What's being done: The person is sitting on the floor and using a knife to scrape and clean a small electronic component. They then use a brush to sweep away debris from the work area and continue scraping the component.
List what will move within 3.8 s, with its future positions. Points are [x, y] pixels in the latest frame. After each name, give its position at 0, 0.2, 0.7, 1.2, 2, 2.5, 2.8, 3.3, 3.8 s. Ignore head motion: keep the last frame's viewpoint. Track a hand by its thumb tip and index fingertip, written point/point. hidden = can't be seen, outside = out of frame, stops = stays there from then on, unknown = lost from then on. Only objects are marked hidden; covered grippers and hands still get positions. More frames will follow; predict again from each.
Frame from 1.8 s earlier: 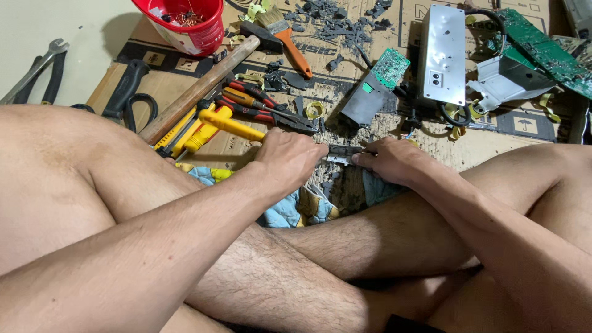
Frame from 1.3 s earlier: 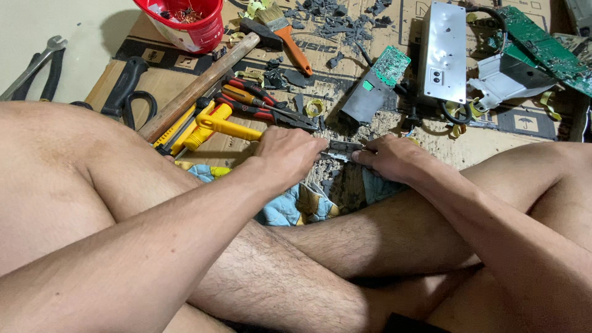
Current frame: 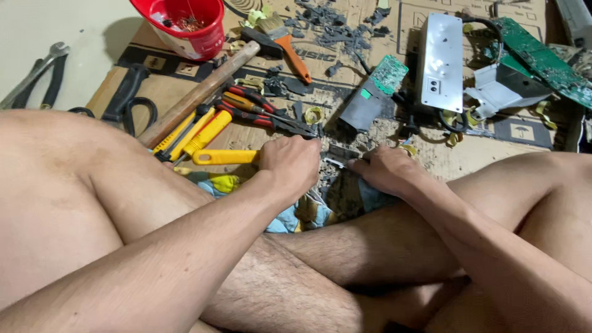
yellow-handled knife: [252, 157] [258, 160] [250, 161] [255, 160] [253, 141] [249, 166] [240, 157] [229, 153] [239, 169]
small gray metal component: [339, 156] [338, 158] [335, 160] [337, 162] [332, 168] [330, 172] [326, 170] [336, 162] [341, 156]
left hand: [307, 157]/[310, 160] [311, 163]/[314, 168] [301, 163]/[302, 166] [306, 163]/[307, 173] [308, 162]/[308, 160] [306, 175]/[308, 172] [292, 162]/[292, 162] [295, 156]/[295, 158] [308, 156]/[313, 161]
right hand: [351, 164]/[363, 174] [343, 168]/[356, 180] [347, 165]/[356, 178] [339, 171]/[357, 185] [335, 175]/[336, 186] [335, 173]/[338, 192] [337, 172]/[339, 192] [348, 154]/[363, 164] [331, 169]/[353, 172]

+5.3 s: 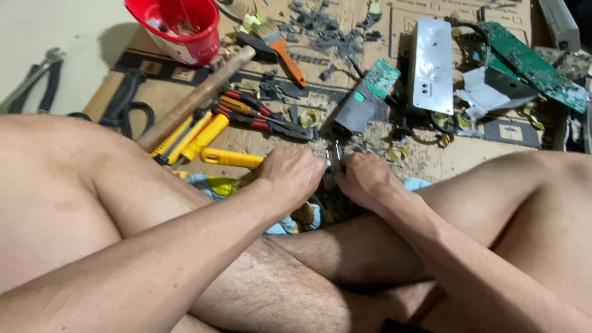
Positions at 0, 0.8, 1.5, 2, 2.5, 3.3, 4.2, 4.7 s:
left hand: [308, 166]/[309, 175] [303, 173]/[302, 180] [306, 174]/[307, 178] [312, 167]/[308, 175] [309, 173]/[310, 175] [309, 159]/[311, 160] stops

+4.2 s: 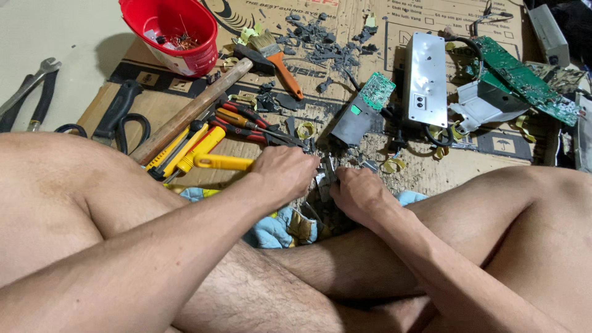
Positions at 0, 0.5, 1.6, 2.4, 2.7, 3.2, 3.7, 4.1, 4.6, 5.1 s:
yellow-handled knife: [248, 165] [250, 168] [253, 162] [248, 183] [248, 183] [245, 181] [249, 181] [242, 179] [251, 179] [251, 179]
left hand: [303, 171]/[305, 171] [304, 170]/[309, 169] [307, 165]/[309, 168] [299, 177]/[300, 178] [304, 176]/[309, 174] [302, 172]/[307, 170] [297, 177]/[299, 173] [310, 171]/[307, 161] [309, 179]/[312, 185] [315, 171]/[312, 179]

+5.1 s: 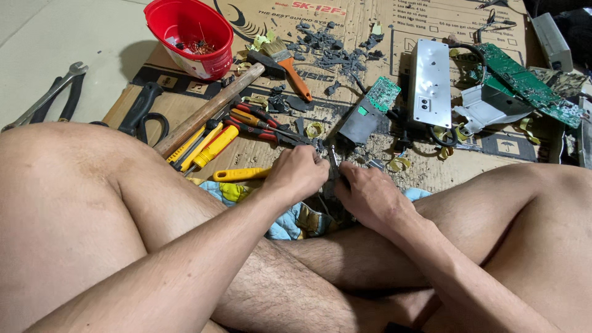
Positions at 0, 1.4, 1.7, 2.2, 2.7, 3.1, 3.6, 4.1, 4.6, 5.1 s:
yellow-handled knife: [264, 173] [264, 173] [264, 173] [264, 173] [264, 173] [264, 173] [264, 173] [252, 174] [252, 175] [266, 174]
left hand: [323, 167]/[320, 176] [328, 164]/[325, 169] [313, 142]/[320, 165] [319, 158]/[321, 155] [325, 164]/[327, 171] [318, 151]/[322, 163] [324, 167]/[327, 167] [303, 164]/[298, 157] [305, 165]/[317, 160] [320, 170]/[321, 168]

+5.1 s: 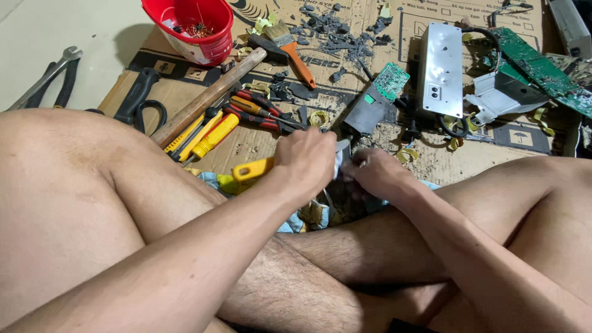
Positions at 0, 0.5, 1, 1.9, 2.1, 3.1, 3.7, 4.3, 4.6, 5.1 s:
yellow-handled knife: [267, 165] [239, 159] [231, 168] [259, 181] [240, 164] [267, 159] stops
small gray metal component: [346, 164] [336, 162] [347, 164] [342, 159] [352, 143] hidden hidden hidden hidden hidden
green circuit board with gray coating: [376, 98] [376, 98] [376, 98] [376, 98] [376, 98] [380, 101] [384, 115] [399, 115] [397, 113] [438, 108]
orange-handled brush: [290, 52] [290, 52] [290, 52] [290, 52] [290, 52] [290, 52] [290, 52] [290, 52] [290, 52] [308, 64]
bunch of red pliers and screwdriver: [261, 111] [261, 111] [261, 111] [261, 111] [261, 111] [261, 111] [281, 106] [237, 44] [246, 33] [246, 33]
left hand: [324, 161]/[324, 158] [311, 139]/[310, 138] [305, 147]/[302, 153] [309, 179]/[310, 184] [287, 160]/[289, 164] [272, 126]/[274, 118] [271, 137]/[268, 101] [245, 94]/[218, 99] [277, 95]/[282, 85] [311, 73]/[312, 69]
right hand: [340, 170]/[346, 172] [353, 159]/[351, 139] [351, 177]/[349, 161] [349, 171]/[351, 172] [353, 157]/[349, 162] [345, 115]/[376, 134] [377, 120]/[385, 118] [394, 119]/[400, 129] [386, 118]/[396, 125] [439, 116]/[430, 120]

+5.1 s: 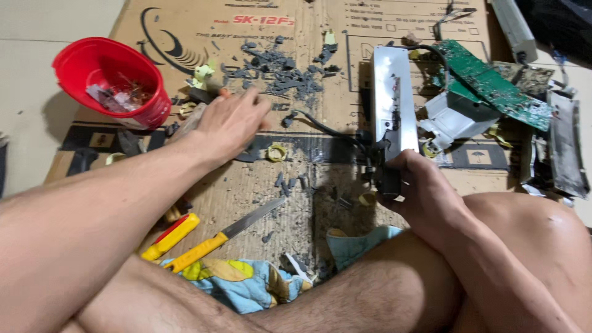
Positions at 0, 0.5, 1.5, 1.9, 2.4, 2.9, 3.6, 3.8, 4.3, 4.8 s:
green circuit board with gray coating: [388, 153] [390, 151] [388, 156] [382, 156] [383, 157] [385, 158] [379, 160] [384, 161] [380, 167] [330, 192]
orange-handled brush: [254, 111] [317, 152] [285, 144] [294, 178] [259, 134] [178, 133] [220, 102] [220, 112] [287, 141] [277, 148]
left hand: [258, 121]/[259, 117] [334, 169]/[326, 161] [288, 140]/[287, 139] [292, 168]/[292, 167] [264, 139]/[266, 131] [175, 99]/[165, 98] [222, 88]/[222, 102] [214, 94]/[218, 110] [283, 128]/[283, 119] [261, 123]/[259, 124]
right hand: [390, 165]/[383, 166] [390, 158]/[385, 165] [403, 160]/[394, 162] [391, 162]/[382, 167] [391, 163]/[382, 168] [392, 162]/[378, 168] [387, 165]/[380, 173] [390, 164]/[383, 172] [388, 169]/[377, 173] [340, 167]/[323, 196]

